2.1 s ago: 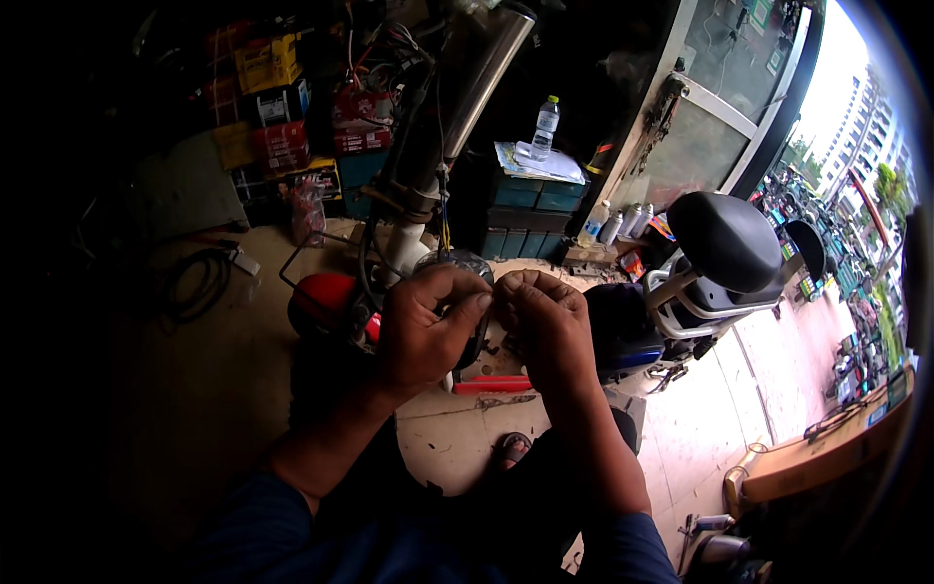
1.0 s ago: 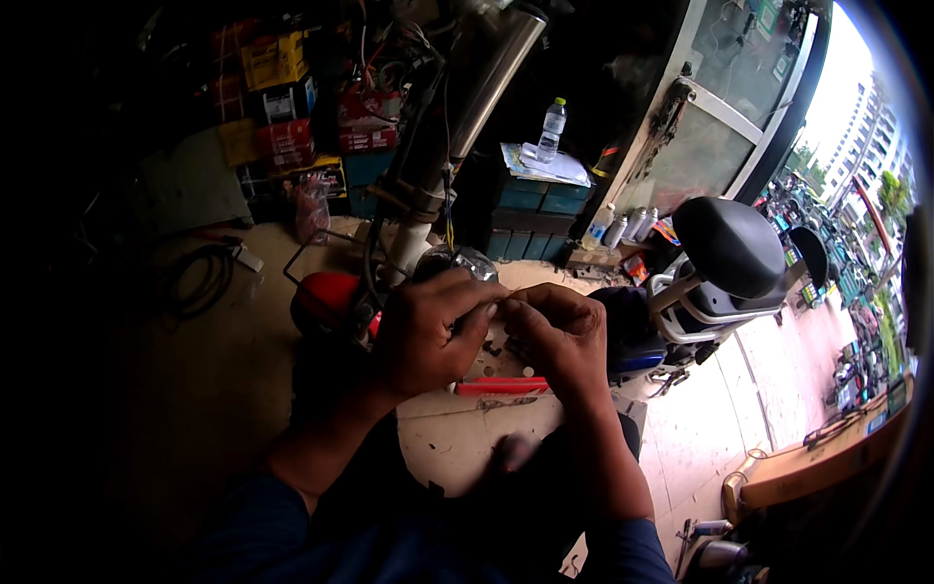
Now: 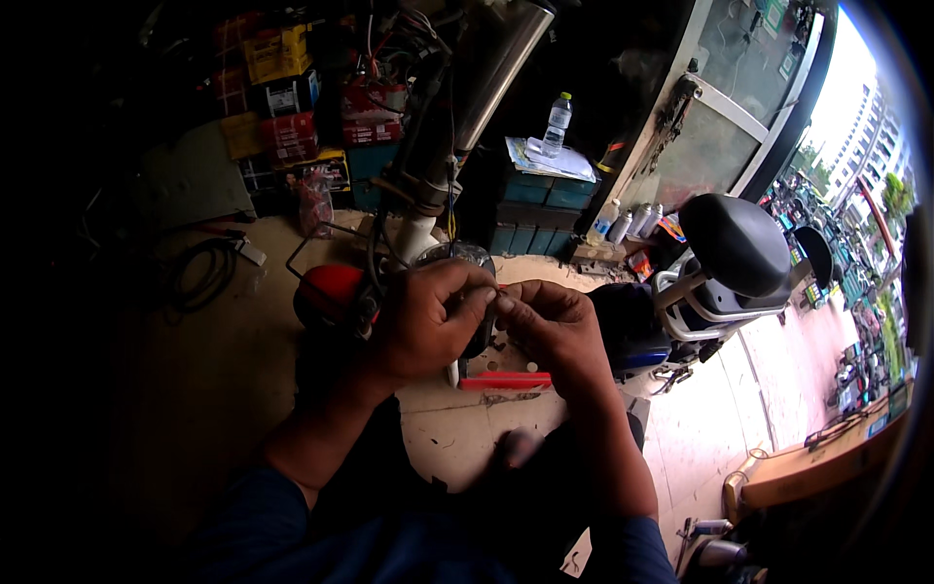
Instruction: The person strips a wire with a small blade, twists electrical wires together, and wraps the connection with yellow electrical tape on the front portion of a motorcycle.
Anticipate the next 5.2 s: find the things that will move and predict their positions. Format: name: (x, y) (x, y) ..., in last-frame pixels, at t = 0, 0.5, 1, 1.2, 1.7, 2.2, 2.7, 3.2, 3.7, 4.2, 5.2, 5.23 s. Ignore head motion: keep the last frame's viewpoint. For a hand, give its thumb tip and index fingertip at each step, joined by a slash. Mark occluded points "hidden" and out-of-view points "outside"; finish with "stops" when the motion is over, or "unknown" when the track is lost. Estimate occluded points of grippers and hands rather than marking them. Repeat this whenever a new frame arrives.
black motorcycle headlight unit: (460, 263) (464, 262) (463, 270) (454, 268) (452, 283) (457, 298) (467, 316) (425, 265) (466, 259) (484, 283) (505, 273) (504, 273)
thin electrical wires: (498, 291) (501, 301) (504, 323) (501, 318) (479, 299) (466, 305) (472, 299) (478, 293) (484, 288) (505, 292) (539, 301) (534, 302)
left hand: (487, 298)/(490, 290) (489, 306)/(490, 296) (491, 314)/(491, 307) (488, 311)/(490, 304) (457, 304)/(466, 295) (434, 304)/(445, 302) (448, 316)/(459, 302) (473, 323)/(483, 309) (474, 305)/(483, 285) (491, 305)/(497, 301) (512, 309)/(516, 299) (508, 308)/(512, 298)
right hand: (512, 295)/(499, 307) (527, 294)/(514, 305) (541, 313)/(525, 332) (522, 328)/(504, 337) (633, 319)/(612, 314) (518, 331)/(512, 327) (455, 262)/(462, 254) (457, 256)/(455, 238) (504, 306)/(498, 286) (519, 306)/(520, 295) (591, 303)/(584, 286) (597, 301)/(592, 284)

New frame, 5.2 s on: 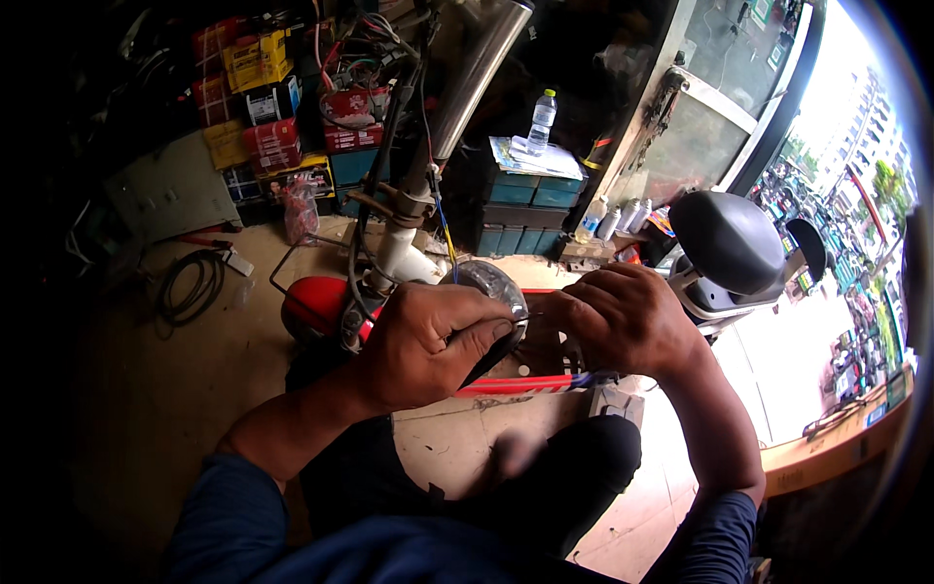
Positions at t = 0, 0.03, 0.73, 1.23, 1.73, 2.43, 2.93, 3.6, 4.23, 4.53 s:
black motorcycle headlight unit: (489, 289) (488, 289) (455, 326) (441, 299) (438, 277) (435, 273) (439, 274) (450, 277) (443, 280) (435, 298)
thin electrical wires: (525, 317) (520, 318) (486, 310) (483, 311) (481, 304) (483, 303) (476, 307) (481, 306) (470, 312) (429, 297)
left hand: (497, 327)/(501, 316) (492, 326)/(497, 315) (461, 318)/(469, 309) (465, 322)/(469, 312) (463, 317)/(469, 306) (471, 320)/(487, 296) (468, 310)/(465, 304) (472, 307)/(458, 313) (461, 320)/(463, 316) (432, 301)/(434, 292)
right hand: (580, 315)/(572, 299) (587, 313)/(580, 297) (523, 334)/(520, 299) (513, 304)/(491, 314) (497, 316)/(492, 302) (501, 301)/(492, 317) (494, 301)/(481, 307) (487, 308)/(473, 313) (497, 307)/(486, 328) (664, 338)/(644, 367)

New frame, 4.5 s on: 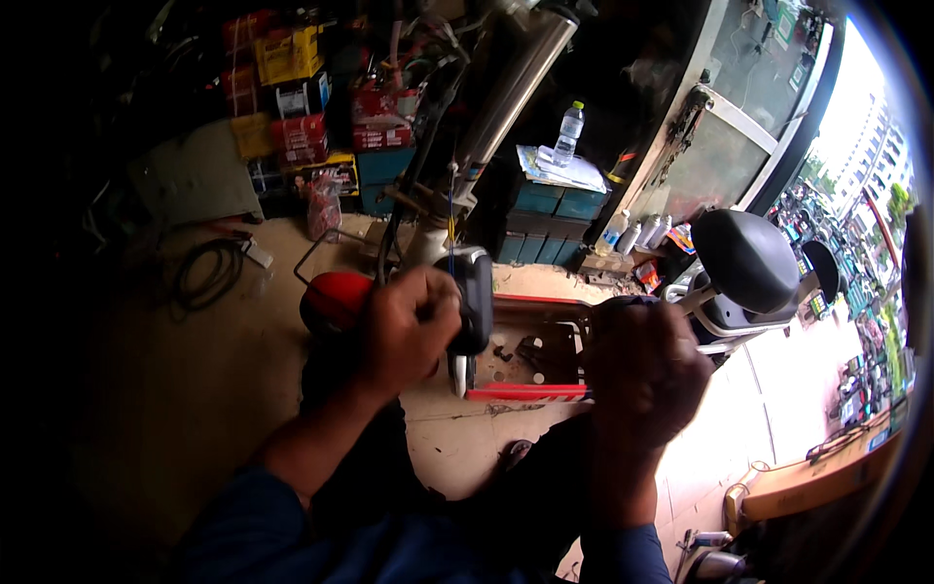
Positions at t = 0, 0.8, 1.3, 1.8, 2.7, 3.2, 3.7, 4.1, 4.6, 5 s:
black motorcycle headlight unit: (467, 298) (476, 313) (468, 298) (444, 303) (441, 293) (445, 281) (444, 288) (443, 295) (418, 297) (413, 305)
thin electrical wires: (460, 296) (484, 279) (459, 246) (443, 242) (433, 251) (451, 221) (449, 248) (443, 260) (414, 257) (405, 269)
left hand: (464, 301)/(466, 292) (480, 281)/(484, 284) (437, 250)/(486, 257) (398, 289)/(397, 251) (404, 303)/(407, 271) (383, 127)/(389, 112) (420, 234)/(411, 212) (411, 297)/(423, 257) (390, 319)/(383, 278) (393, 310)/(382, 268)
right hand: (690, 344)/(670, 371) (480, 436)/(489, 424) (480, 336)/(504, 301) (466, 328)/(467, 320) (466, 325)/(467, 301) (479, 308)/(479, 279) (478, 306)/(480, 276) (468, 316)/(470, 293) (447, 320)/(445, 329) (431, 332)/(431, 337)

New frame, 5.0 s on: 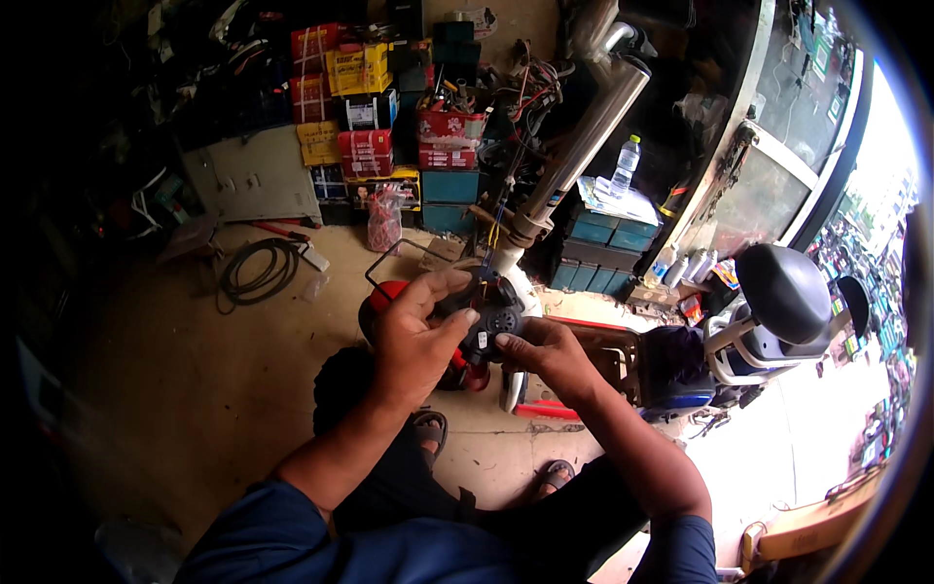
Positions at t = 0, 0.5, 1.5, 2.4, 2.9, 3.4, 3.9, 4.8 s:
black motorcycle headlight unit: (489, 314) (488, 323) (478, 341) (517, 323) (513, 327) (525, 321) stops
thin electrical wires: (486, 280) (485, 287) (496, 263) (539, 222) (535, 217) (559, 211) (560, 210) (551, 217)
left hand: (472, 316)/(466, 277) (473, 289)/(477, 274) (474, 262)/(479, 262) (524, 212)/(527, 211) (515, 222)/(521, 219) (547, 214)/(547, 206) (554, 218)/(555, 213) (540, 224)/(547, 219)
right hand: (503, 339)/(499, 345) (510, 345)/(524, 327) (563, 238)/(579, 185) (566, 207)/(567, 194) (559, 188)/(563, 170) (582, 225)/(579, 214) (592, 245)/(587, 231) (588, 249)/(570, 210)

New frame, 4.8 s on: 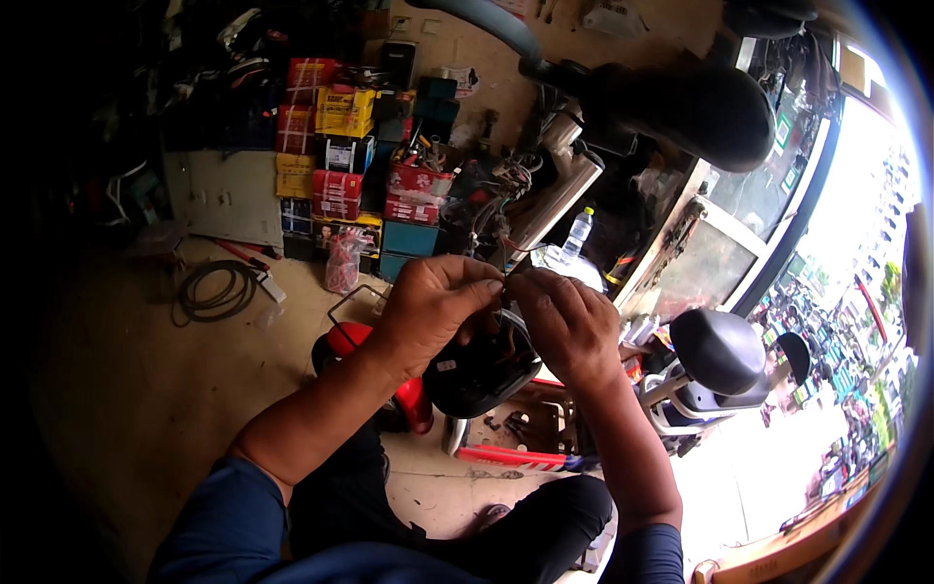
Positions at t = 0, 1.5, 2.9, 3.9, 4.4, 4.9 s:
black motorcycle headlight unit: (479, 368) (466, 374) (466, 378) (468, 381) (462, 382) (461, 383)
thin electrical wires: (505, 282) (496, 299) (498, 314) (493, 312) (491, 313) (496, 306)
left hand: (496, 287)/(502, 284) (487, 306)/(491, 304) (490, 317)/(497, 311) (489, 319)/(494, 311) (485, 317)/(490, 304) (487, 331)/(493, 311)
right hand: (533, 310)/(521, 279) (515, 317)/(515, 298) (507, 321)/(503, 332) (518, 335)/(506, 309) (511, 329)/(507, 316) (503, 318)/(501, 336)

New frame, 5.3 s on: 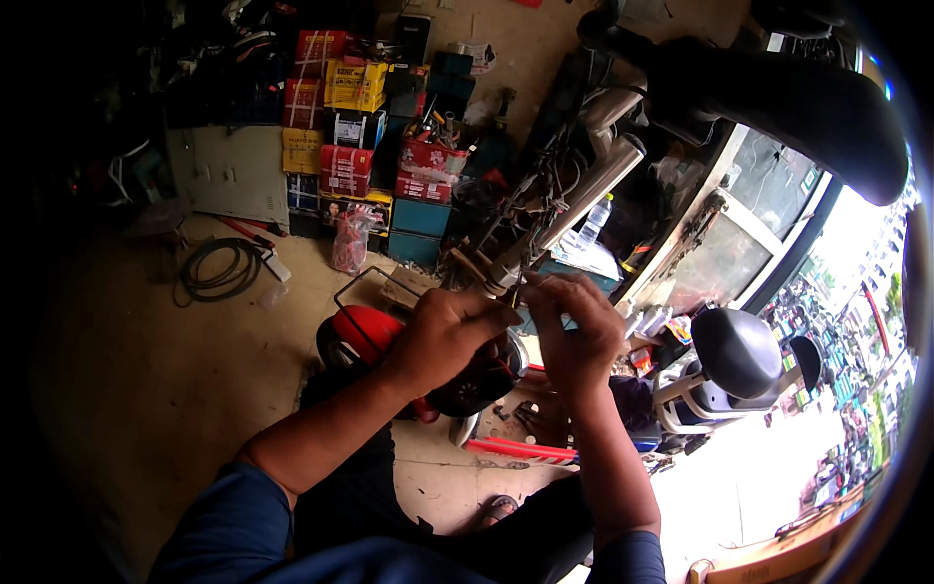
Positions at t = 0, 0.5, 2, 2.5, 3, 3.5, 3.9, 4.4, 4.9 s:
black motorcycle headlight unit: (479, 377) (496, 378) (515, 385) (517, 392) (501, 388) (490, 376) stops
thin electrical wires: (518, 293) (510, 329) (505, 335) (537, 311) (521, 308) (505, 305) (507, 308) (516, 305) (509, 303)
yellow electrical tape roll: hidden hidden (518, 379) (605, 336) (541, 322) (519, 307) (524, 311) (528, 314) (512, 334)
left hand: (507, 318)/(513, 325) (493, 305)/(505, 314) (485, 313)/(498, 321) (529, 308)/(541, 317) (507, 315)/(520, 316) (496, 313)/(502, 305) (497, 308)/(503, 307) (506, 318)/(510, 308) (498, 320)/(502, 311)
right hand: (533, 292)/(541, 279) (570, 355)/(570, 359) (517, 392)/(519, 388) (607, 361)/(595, 333) (554, 337)/(545, 319) (527, 329)/(526, 309) (533, 339)/(533, 320) (532, 340)/(535, 323) (531, 366)/(528, 348)

